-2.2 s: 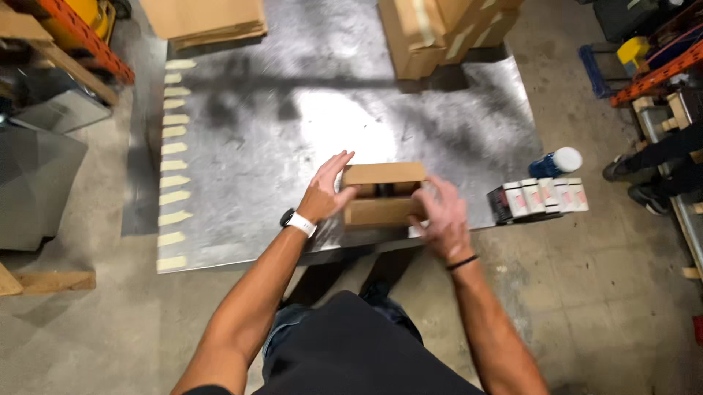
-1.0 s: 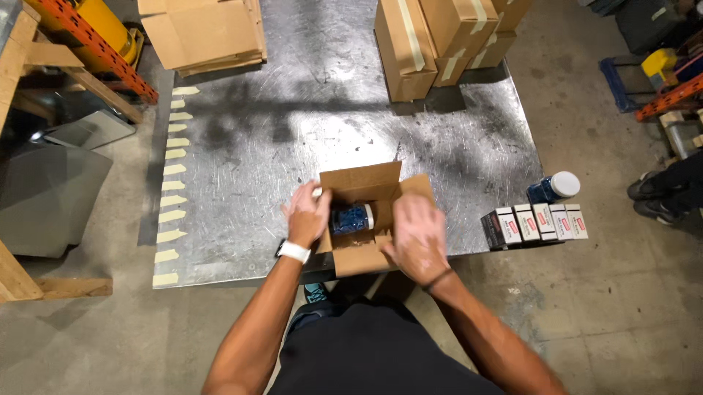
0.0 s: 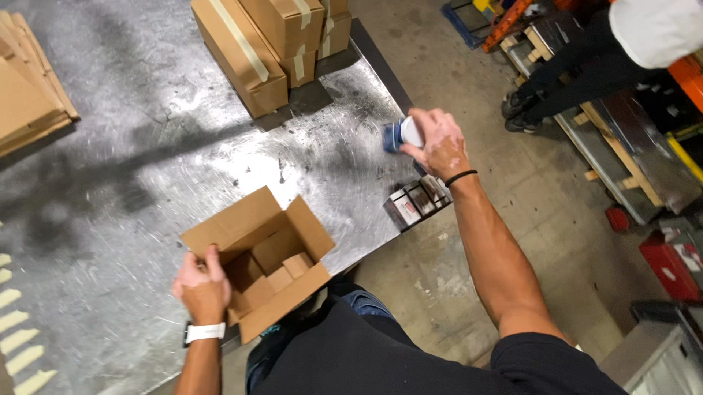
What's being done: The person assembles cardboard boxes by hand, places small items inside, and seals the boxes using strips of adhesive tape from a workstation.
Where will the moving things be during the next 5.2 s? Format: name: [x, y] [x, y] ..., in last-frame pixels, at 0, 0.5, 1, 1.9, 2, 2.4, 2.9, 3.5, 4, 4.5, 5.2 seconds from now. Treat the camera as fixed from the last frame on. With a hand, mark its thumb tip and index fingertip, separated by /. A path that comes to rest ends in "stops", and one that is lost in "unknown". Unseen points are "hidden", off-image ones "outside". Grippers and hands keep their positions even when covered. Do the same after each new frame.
small cardboard box: [261, 263] [257, 274] [266, 264] [250, 241] [256, 233] [255, 226] [247, 240] [254, 232] [251, 219] stops
blue jar with white lid: [402, 135] [406, 170] [409, 169] [415, 168] stops
strip of masking tape: hidden hidden hidden [232, 244] [237, 234] [236, 228] [195, 245] [308, 187] [182, 385] outside outside
left hand: [215, 247]/[208, 265] [211, 254]/[204, 273] [204, 257]/[202, 271] [193, 273]/[193, 275] [205, 264]/[193, 264] [178, 249]/[183, 253] [193, 256]/[165, 244] [230, 244]/[221, 222] [196, 380]/[194, 376] outside outside
right hand: [398, 150]/[409, 114] [409, 178]/[400, 156] [364, 172]/[365, 147] [299, 237]/[293, 231] [296, 227]/[298, 222] [284, 231]/[274, 190] [197, 239]/[188, 244] [310, 193]/[298, 183] [172, 383]/[165, 382] outside outside

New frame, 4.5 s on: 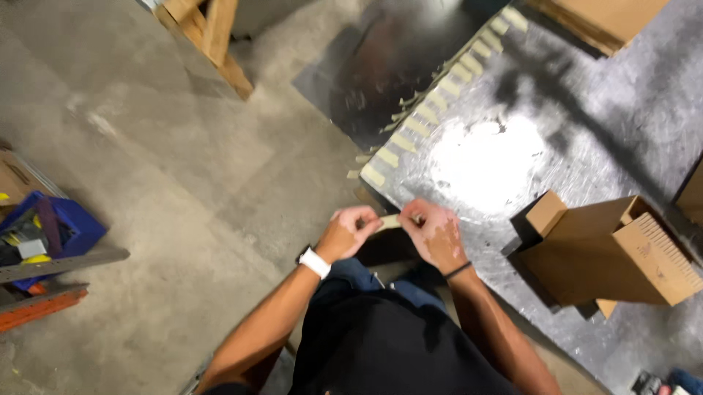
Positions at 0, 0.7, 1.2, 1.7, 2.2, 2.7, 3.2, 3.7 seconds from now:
small cardboard box: [610, 255] [610, 255] [610, 255] [610, 255] [610, 255] [607, 254] [654, 269] [583, 244]
strip of masking tape: [389, 222] [382, 199] [384, 196] [395, 187] stops
left hand: [380, 224]/[376, 226] [375, 202]/[374, 205] [376, 202]/[373, 205] [390, 193]/[358, 183] [500, 207]/[489, 187] [668, 212]/[622, 208] [665, 235]/[630, 235] [566, 311]/[580, 280]
right hand: [397, 218]/[402, 216] [390, 191]/[392, 189] [388, 190]/[409, 188] [408, 180]/[423, 195] [681, 282]/outside [609, 336]/[627, 331] [673, 313]/[689, 327] [625, 293]/[643, 296]

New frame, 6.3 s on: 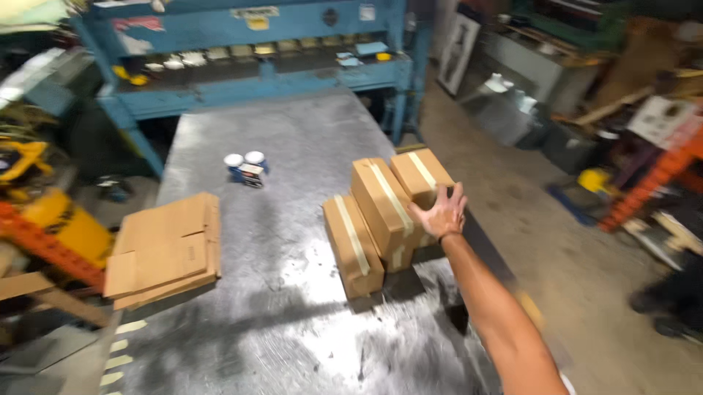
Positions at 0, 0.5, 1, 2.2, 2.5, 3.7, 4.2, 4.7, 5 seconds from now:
small cardboard box: [422, 180] [425, 175] [411, 221] outside outside outside stops
strip of masking tape: [423, 171] [432, 161] [420, 217] outside outside outside outside outside outside
right hand: [406, 205]/[436, 187] [409, 180]/[448, 163] [408, 285]/[483, 208] outside outside outside outside outside outside

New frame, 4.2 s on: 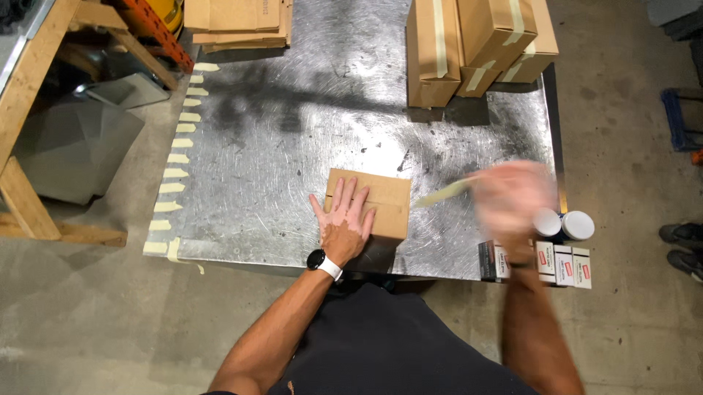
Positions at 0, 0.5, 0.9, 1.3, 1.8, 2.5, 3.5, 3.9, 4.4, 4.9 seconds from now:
small cardboard box: [369, 204] [378, 201] [377, 199] [377, 199] [377, 199] [377, 199] [374, 197] [375, 199] [376, 189] [372, 191]
strip of masking tape: [445, 193] [334, 240] [267, 269] [211, 260] [212, 258] [205, 260] [190, 246] stops
left hand: [374, 211]/[369, 191] [379, 231]/[382, 211] [268, 283]/[270, 282] [215, 272]/[219, 274] [215, 268]/[219, 268] [213, 273]/[213, 275] [273, 209]/[248, 195] [366, 148]/[348, 156] [350, 180]/[345, 140] [354, 152]/[342, 159]
right hand: [491, 198]/[480, 182] [399, 271]/[402, 267] [262, 256]/[267, 258] [198, 251]/[204, 245] [197, 250]/[206, 241] [180, 253]/[209, 238] [373, 221]/[391, 190] [369, 260]/[381, 234] [392, 231]/[418, 195] [391, 241]/[412, 204]

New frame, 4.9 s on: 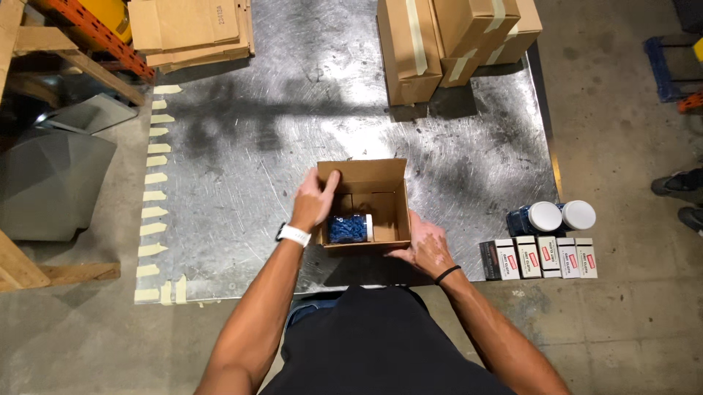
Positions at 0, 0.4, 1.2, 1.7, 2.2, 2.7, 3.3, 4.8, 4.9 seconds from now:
small cardboard box: [364, 205] [368, 211] [373, 211] [353, 207] [349, 207] [349, 210] [358, 197] [330, 213] [330, 214]
blue jar with white lid: [350, 228] [350, 228] [367, 201] [523, 197] [498, 212] [502, 217] stops
strip of masking tape: hidden hidden hidden hidden hidden hidden [354, 180] [299, 194] [303, 198]
left hand: [340, 173]/[329, 179] [338, 164]/[330, 179] [344, 164]/[329, 174] [331, 161]/[311, 185] [330, 162]/[310, 187] [274, 158]/[304, 189] [309, 213]/[307, 208] [284, 205]/[294, 187] [280, 203]/[289, 184]
right hand: [390, 259]/[407, 216] [362, 228]/[373, 195] [364, 219]/[369, 178] [517, 207]/[540, 182] [492, 225]/[509, 200] [452, 174]/[433, 201] [400, 207]/[404, 199] [300, 222]/[300, 190] [297, 213]/[294, 195]

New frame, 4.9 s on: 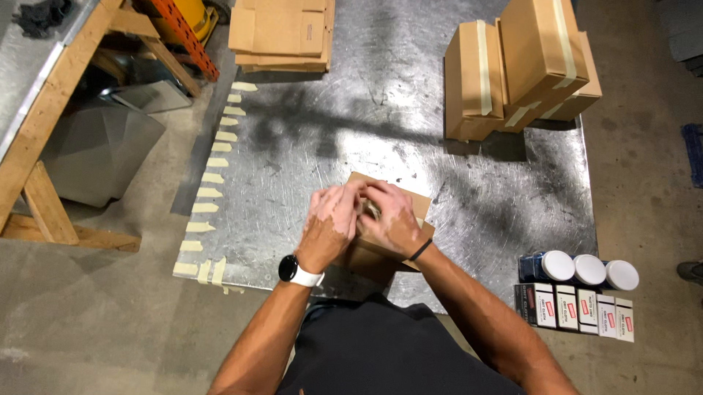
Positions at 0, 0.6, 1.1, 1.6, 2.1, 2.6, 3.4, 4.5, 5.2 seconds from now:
small cardboard box: [387, 228] [389, 221] [384, 224] [382, 216] [382, 216] [382, 216] [382, 216] [372, 225] [376, 215]
strip of masking tape: [371, 207] [411, 219] [496, 213] [323, 306] [230, 289] [230, 280] [216, 292] [230, 275] [230, 275]
left hand: [354, 207]/[367, 191] [377, 223]/[369, 197] [372, 222]/[364, 194] [333, 319]/[336, 314] [237, 294]/[244, 296] [233, 285]/[240, 287] [243, 316]/[242, 323] [355, 181]/[362, 174] [341, 206]/[344, 188]
right hand: [358, 220]/[359, 203] [409, 202]/[413, 199] [532, 207]/[531, 214] [323, 301]/[322, 301] [228, 277]/[233, 273] [235, 266]/[239, 262] [217, 279]/[249, 260] [373, 274]/[388, 267] [398, 230]/[414, 226]

